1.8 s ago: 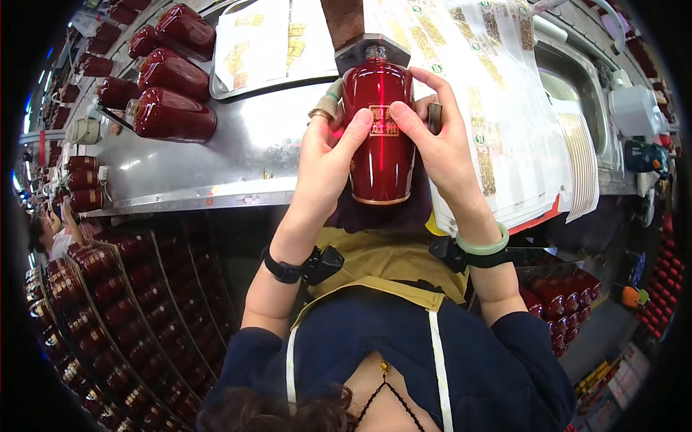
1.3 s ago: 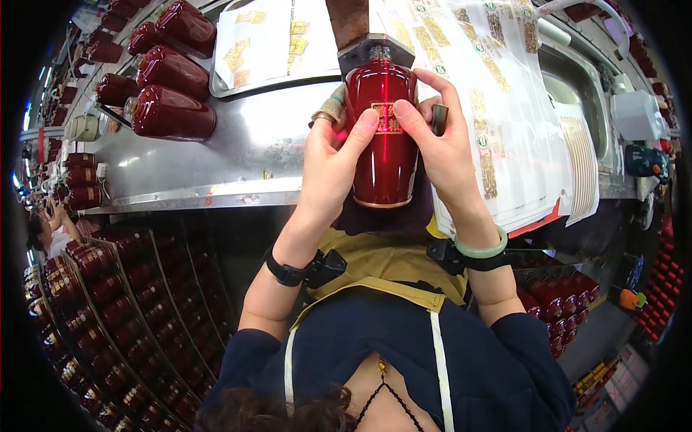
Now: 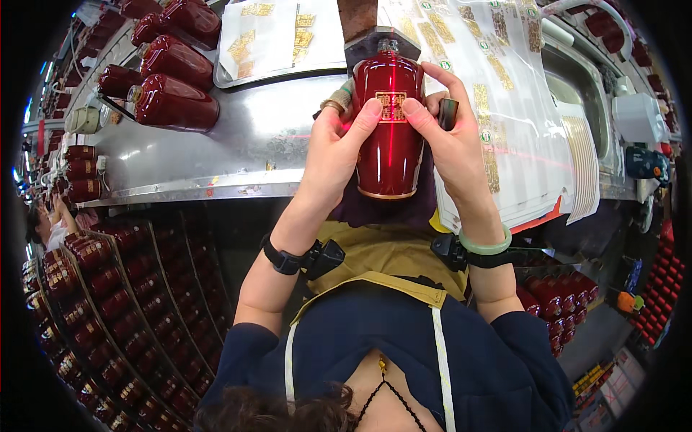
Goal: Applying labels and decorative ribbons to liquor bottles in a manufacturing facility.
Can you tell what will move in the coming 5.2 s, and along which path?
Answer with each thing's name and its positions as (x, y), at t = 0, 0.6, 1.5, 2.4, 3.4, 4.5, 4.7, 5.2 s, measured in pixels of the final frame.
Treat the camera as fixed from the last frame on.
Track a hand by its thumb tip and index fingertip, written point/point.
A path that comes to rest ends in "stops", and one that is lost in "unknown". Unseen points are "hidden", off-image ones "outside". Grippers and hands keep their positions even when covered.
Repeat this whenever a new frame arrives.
dark green scraper card: (447, 113) (448, 112) (418, 164) (445, 147) (452, 101) (386, 146) (421, 53) (366, 33)
left hand: (378, 102)/(375, 85) (376, 101)/(372, 83) (383, 106)/(368, 78) (373, 99)/(364, 75) (391, 110)/(363, 72) (293, 104)/(321, 86) (301, 104)/(329, 90) (300, 104)/(330, 85)
right hand: (400, 105)/(419, 71) (401, 104)/(420, 70) (416, 141)/(419, 129) (443, 112)/(435, 103) (459, 84)/(445, 57) (402, 139)/(391, 138) (439, 69)/(431, 58) (398, 50)/(382, 31)

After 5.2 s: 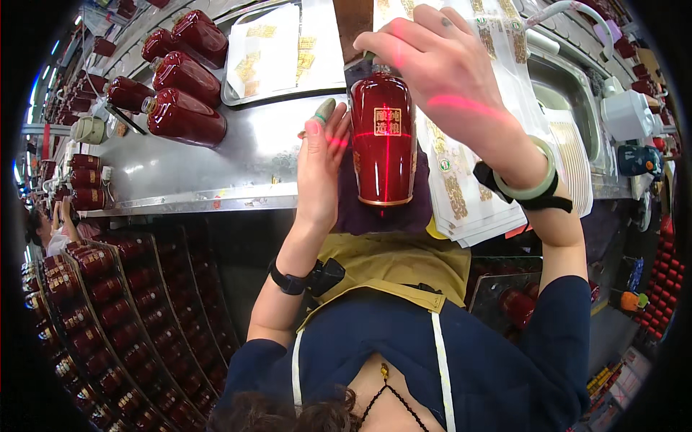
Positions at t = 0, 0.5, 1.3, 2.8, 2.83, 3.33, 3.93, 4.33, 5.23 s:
red bottle with gold label: (384, 137) (384, 137) (382, 163) (532, 360) (547, 344) hidden hidden hidden hidden
plain red bottle: (185, 118) (185, 118) (185, 118) (185, 118) (185, 118) (187, 117) (191, 145) (312, 146) (379, 151)
dark green scraper card: (363, 56) (396, 142) (475, 103) hidden hidden (512, 200) (421, 165) hidden hidden
left hand: (305, 121)/(331, 105) (308, 115)/(338, 103) (369, 138)/(373, 120) (449, 184)/(472, 135) (435, 163)/(450, 110) (187, 112)/(166, 123) (182, 136)/(183, 128) (270, 128)/(312, 106) (378, 127)/(369, 113)
right hand: (392, 71)/(377, 54) (408, 135)/(403, 120) (442, 98)/(460, 91) (544, 362)/(546, 364) (551, 353)/(554, 355) (487, 182)/(495, 170) (387, 163)/(392, 145) (339, 227)/(371, 128) (385, 219)/(418, 131)

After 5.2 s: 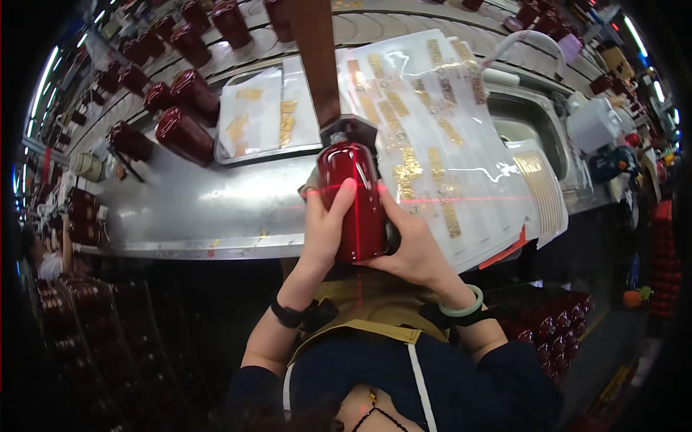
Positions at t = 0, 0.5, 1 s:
plain red bottle: (353, 202) (364, 224) (431, 196)
left hand: (348, 180)/(341, 169) (366, 208)/(366, 182) (399, 219)/(381, 139)
right hand: (360, 260)/(382, 180) (414, 214)/(417, 173) (490, 157)/(488, 167)

